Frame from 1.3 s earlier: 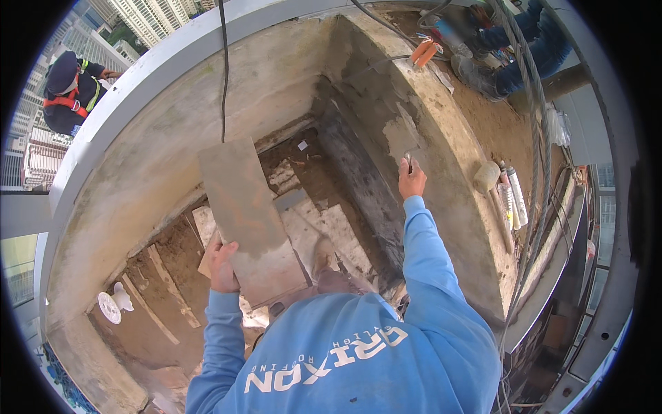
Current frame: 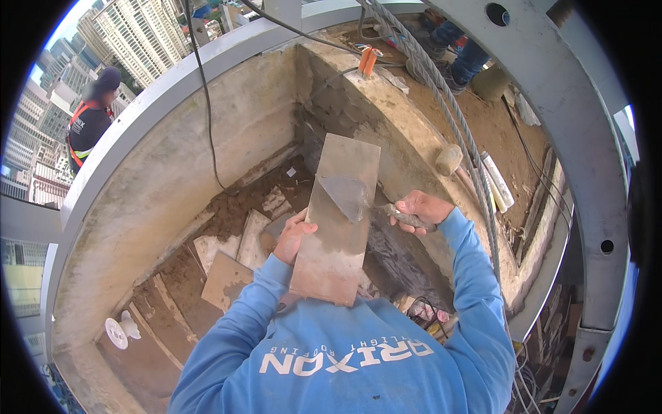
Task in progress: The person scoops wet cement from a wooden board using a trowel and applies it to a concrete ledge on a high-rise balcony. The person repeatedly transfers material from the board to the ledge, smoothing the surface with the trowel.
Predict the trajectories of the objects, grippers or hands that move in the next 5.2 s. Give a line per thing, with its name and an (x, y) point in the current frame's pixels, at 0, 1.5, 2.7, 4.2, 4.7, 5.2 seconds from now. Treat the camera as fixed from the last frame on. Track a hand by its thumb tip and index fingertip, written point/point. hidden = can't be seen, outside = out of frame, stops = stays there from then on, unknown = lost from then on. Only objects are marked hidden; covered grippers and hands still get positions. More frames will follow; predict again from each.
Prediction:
cement-stained rectangular mortar board: (335, 223) (229, 206) (171, 356) outside (271, 413) (280, 327)
metal trowel with handle: (362, 201) (343, 129) (303, 163) (183, 340) (208, 283) (230, 286)
left hand: (312, 228)/(323, 207) (212, 237)/(216, 211) (173, 384)/(168, 367) outside outside/(272, 413) (287, 334)/(284, 331)
right hand: (399, 202)/(395, 224) (350, 165)/(357, 149) (309, 199)/(314, 183) (209, 340)/(204, 326) (224, 278)/(224, 273) (236, 281)/(233, 275)

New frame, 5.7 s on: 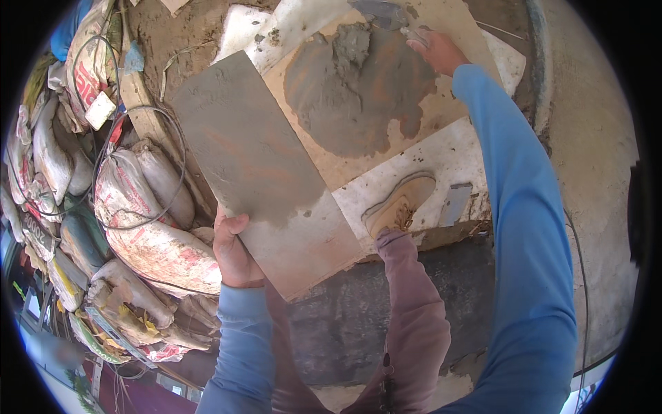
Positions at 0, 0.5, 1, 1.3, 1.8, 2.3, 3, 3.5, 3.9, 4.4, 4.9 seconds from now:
cement-stained rectangular mortar board: (267, 176) (248, 174) (233, 191) (285, 173) (355, 159) (314, 151) (368, 202) (297, 154) (248, 168) (236, 172) (237, 170)
metal trowel with handle: (391, 20) (363, 53) (344, 107) (376, 153) (398, 237) (435, 229) (391, 120) (447, 145) (454, 49) (458, 79) (424, 121)
left hand: (246, 220)/(246, 175) (228, 211)/(226, 171) (227, 210)/(222, 179) (281, 202)/(279, 170) (327, 219)/(333, 165) (292, 215)/(296, 159) (310, 247)/(334, 185) (253, 256)/(258, 184) (218, 252)/(222, 194) (205, 249)/(212, 201) (204, 245)/(212, 199)
right hand: (410, 44)/(417, 35) (382, 78)/(386, 64) (360, 134)/(357, 142) (378, 219)/(381, 184) (357, 338)/(389, 308) (381, 326)/(405, 292) (397, 138)/(409, 117) (437, 178)/(445, 164) (454, 72)/(454, 72) (454, 110)/(453, 109) (421, 156)/(421, 151)

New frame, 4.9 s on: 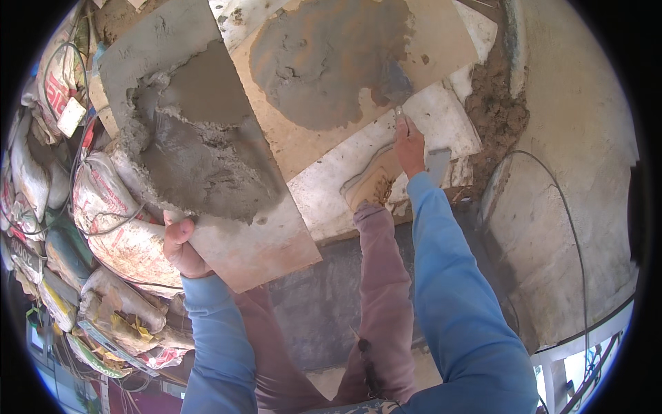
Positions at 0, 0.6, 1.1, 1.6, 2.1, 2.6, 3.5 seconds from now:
cement-stained rectangular mortar board: (207, 145) (204, 142) (210, 138) (203, 147) (203, 150) (222, 141) hidden
metal trowel with handle: (396, 89) (315, 97) (363, 9) (300, 52) (331, 114) (301, 91) hidden
left hand: (178, 226)/(184, 178) (178, 223)/(180, 175) (188, 222)/(194, 167) (181, 224)/(182, 172) (181, 225)/(180, 175) (193, 218)/(195, 168) unknown
right hand: (396, 124)/(395, 120) (336, 120)/(343, 112) (371, 29)/(374, 28) (327, 69)/(332, 61) (359, 134)/(361, 119) (317, 117)/(323, 107) unknown

